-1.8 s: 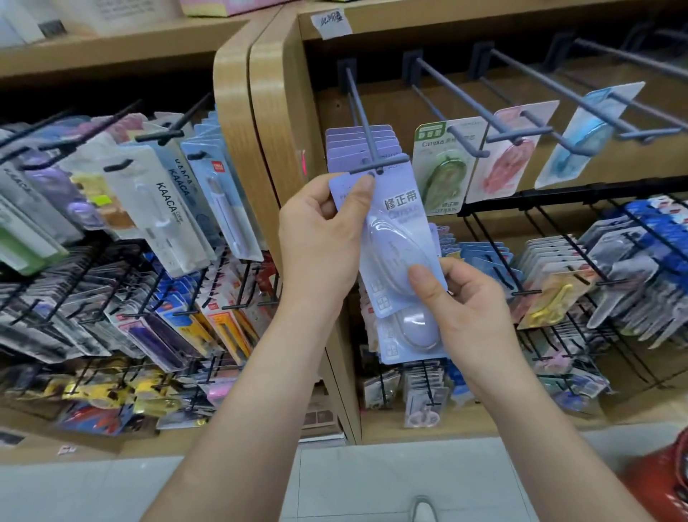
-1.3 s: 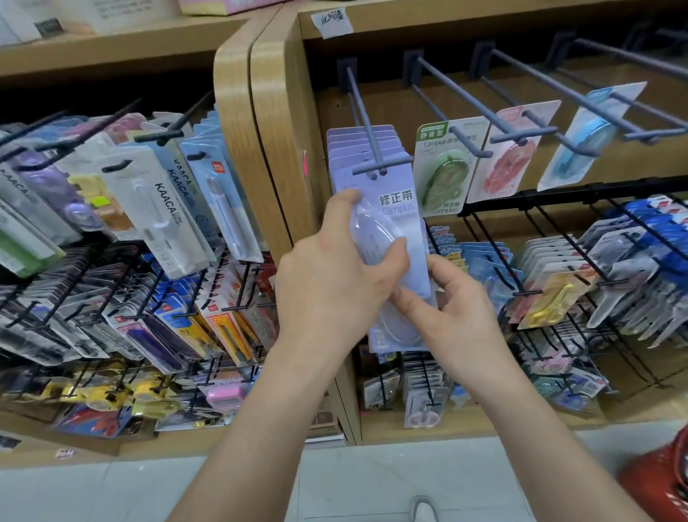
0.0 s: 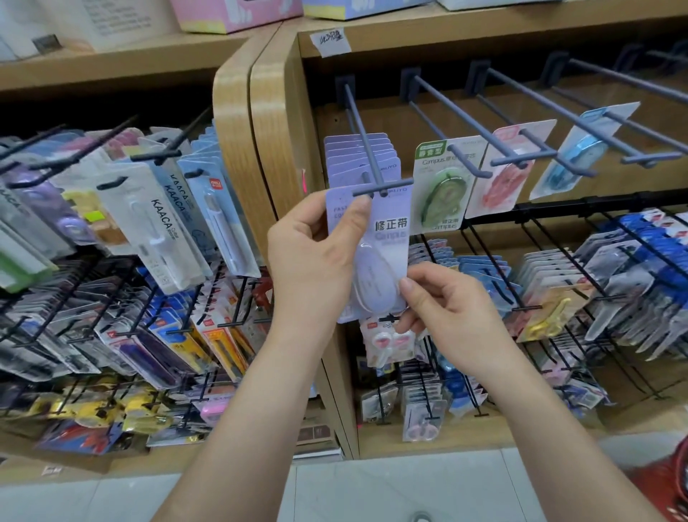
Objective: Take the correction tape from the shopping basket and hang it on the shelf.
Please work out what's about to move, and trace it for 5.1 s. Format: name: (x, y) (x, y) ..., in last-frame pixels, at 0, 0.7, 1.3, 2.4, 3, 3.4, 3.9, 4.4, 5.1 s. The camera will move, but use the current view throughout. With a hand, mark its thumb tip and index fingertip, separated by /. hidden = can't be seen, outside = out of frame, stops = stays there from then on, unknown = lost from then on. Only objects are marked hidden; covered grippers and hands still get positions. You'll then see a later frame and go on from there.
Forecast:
lavender correction tape pack: (371, 254) (368, 221) (362, 210) hidden hidden hidden hidden hidden hidden
left hand: (363, 199)/(368, 192) (354, 268)/(344, 216) (380, 281)/(390, 268) outside outside outside outside outside outside
right hand: (400, 282)/(391, 292) (402, 246)/(395, 256) (440, 286)/(434, 292) outside outside outside outside outside outside

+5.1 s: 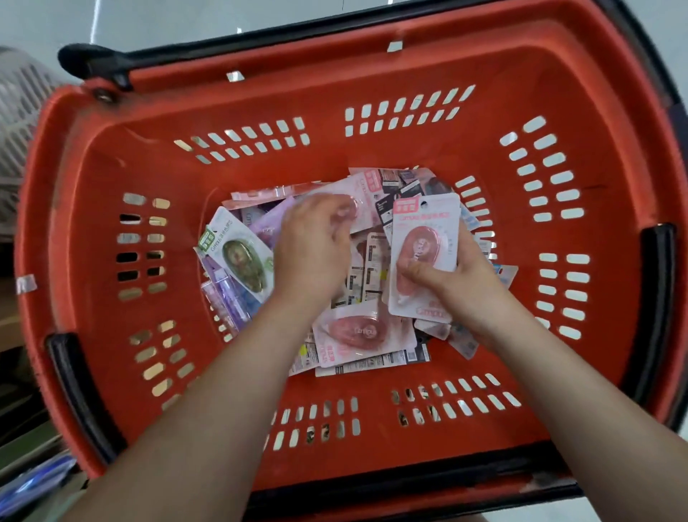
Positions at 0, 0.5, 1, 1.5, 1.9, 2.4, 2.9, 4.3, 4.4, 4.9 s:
pink correction tape pack: (342, 208) (355, 205) (387, 257) (370, 267) hidden hidden hidden hidden hidden hidden
pink correction tape pack: (423, 256) (475, 256) (478, 261) (481, 299) hidden hidden hidden hidden hidden hidden
slim purple correction tape pack: hidden hidden (491, 192) (468, 150) hidden hidden hidden hidden hidden hidden
left hand: (349, 215)/(350, 199) (366, 198)/(360, 198) (397, 253)/(373, 242) (358, 245)/(345, 220) unknown
right hand: (397, 262)/(413, 222) (457, 258)/(485, 206) (460, 261)/(502, 183) (436, 213)/(410, 222) unknown

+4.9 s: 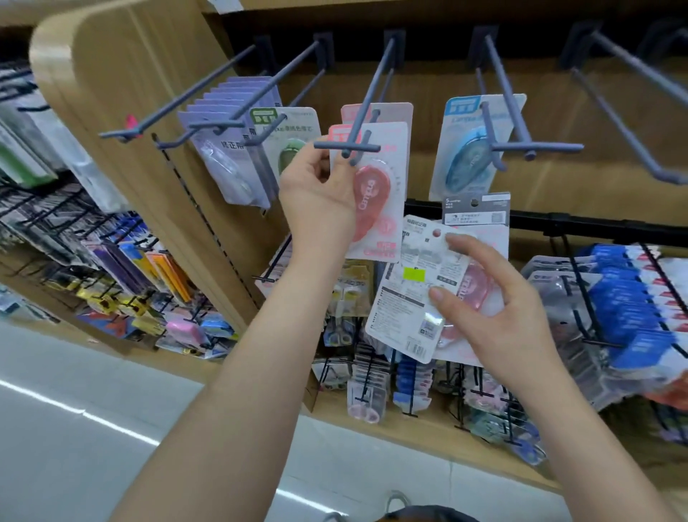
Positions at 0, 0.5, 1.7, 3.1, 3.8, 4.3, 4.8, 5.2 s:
pink correction tape pack: (369, 194) (353, 152) stops
pink correction tape pack: (473, 293) (464, 302) (363, 308) (326, 288) (322, 302) (313, 251) (335, 230) (343, 217)
pink correction tape pack: hidden hidden hidden (302, 268) (338, 299) (366, 324) (351, 322) (354, 312)
green correction tape pack: (417, 288) (420, 288) (305, 288) (278, 165) (286, 148) stops
slim purple correction tape pack: (476, 224) (481, 230) (357, 223) (353, 203) (349, 217) (412, 293) (404, 285) (409, 279)
left hand: (343, 152)/(354, 150) (422, 276)/(407, 257) (314, 224)/(320, 234) (286, 184)/(264, 150) (343, 254)/(336, 248) (322, 198)/(322, 190) (343, 170)/(342, 167) (358, 199)/(328, 159)
right hand: (433, 293)/(447, 243) (429, 289)/(443, 255) (334, 308)/(338, 276) (338, 269)/(348, 225) (321, 314)/(358, 232) (395, 279)/(393, 231) (373, 260)/(363, 277) (385, 248)/(372, 267)

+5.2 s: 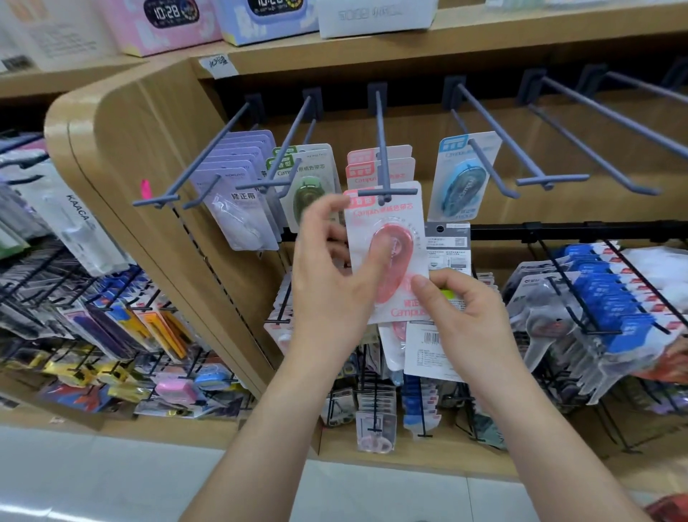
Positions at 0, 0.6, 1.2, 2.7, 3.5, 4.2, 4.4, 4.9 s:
pink correction tape pack: (387, 254) (380, 204) (381, 199) (381, 199) hidden hidden hidden hidden
pink correction tape pack: (394, 340) (434, 277) (372, 293) (384, 260) (380, 195) stops
slim purple correction tape pack: (441, 301) (481, 279) (466, 288) (433, 294) (442, 270) (404, 285) (478, 288) outside
left hand: (389, 235)/(358, 203) (388, 230)/(373, 192) (346, 264)/(367, 268) (377, 199)/(382, 187) (377, 225)/(365, 206) (396, 247)/(399, 240) (476, 249)/(480, 249) outside
right hand: (413, 276)/(403, 294) (459, 280)/(519, 212) (447, 282)/(463, 224) (410, 274)/(392, 296) (431, 282)/(432, 250) (399, 326)/(399, 303) (458, 320)/(446, 293) outside/(674, 295)

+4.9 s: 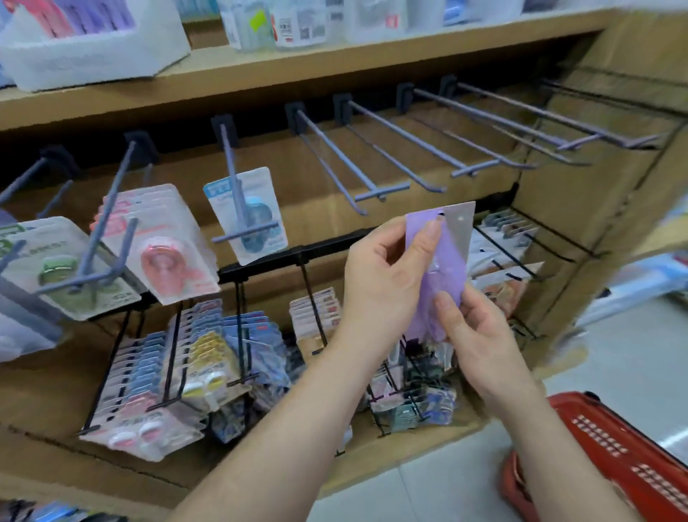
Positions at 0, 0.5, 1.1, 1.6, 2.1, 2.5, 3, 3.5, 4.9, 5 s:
slim purple correction tape pack: (439, 272) (437, 258) (385, 206) (382, 211) stops
pink correction tape pack: hidden hidden hidden hidden outside outside outside outside (647, 507) (653, 515)
green correction tape pack: hidden hidden hidden hidden (559, 491) (559, 491) (559, 491) (556, 491) (630, 501) (636, 507)
left hand: (426, 225)/(439, 245) (423, 202)/(437, 202) (393, 220)/(389, 217) (442, 421)/(454, 421) outside (625, 508)/(635, 504) (573, 486)/(588, 472) (563, 501)/(563, 487) (617, 489)/(619, 473) (598, 469)/(601, 462)
right hand: (436, 287)/(417, 289) (459, 261)/(446, 289) (463, 308)/(459, 287) outside/(583, 516) outside outside outside/(626, 516) outside (631, 503)/(623, 507) (635, 512)/(630, 514)

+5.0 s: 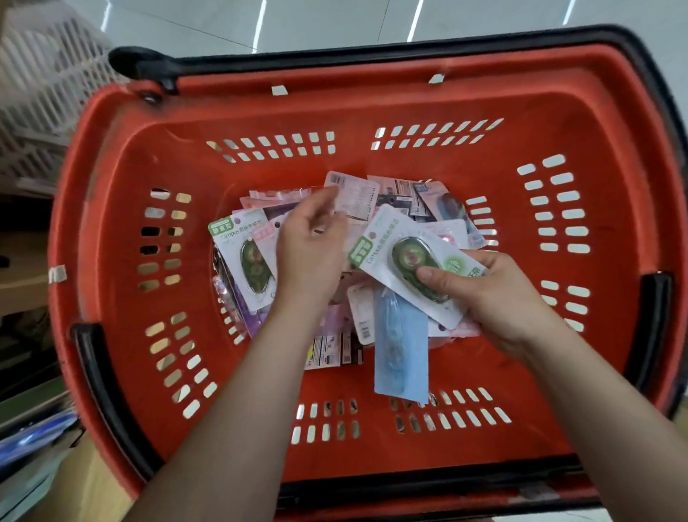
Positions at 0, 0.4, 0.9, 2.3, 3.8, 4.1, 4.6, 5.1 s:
pink correction tape pack: (449, 239) (517, 239) (498, 250) hidden hidden hidden hidden hidden
green correction tape pack: (417, 266) (476, 250) (450, 246) hidden hidden hidden hidden hidden
slim blue correction tape pack: (401, 342) (428, 314) (361, 391) hidden hidden hidden hidden hidden
blue correction tape pack: (351, 197) (359, 197) (383, 330) hidden hidden hidden hidden hidden
left hand: (335, 218)/(334, 190) (343, 219)/(339, 185) (361, 288)/(367, 253) unknown
right hand: (420, 279)/(415, 272) (471, 258)/(471, 252) (449, 257)/(446, 259) unknown

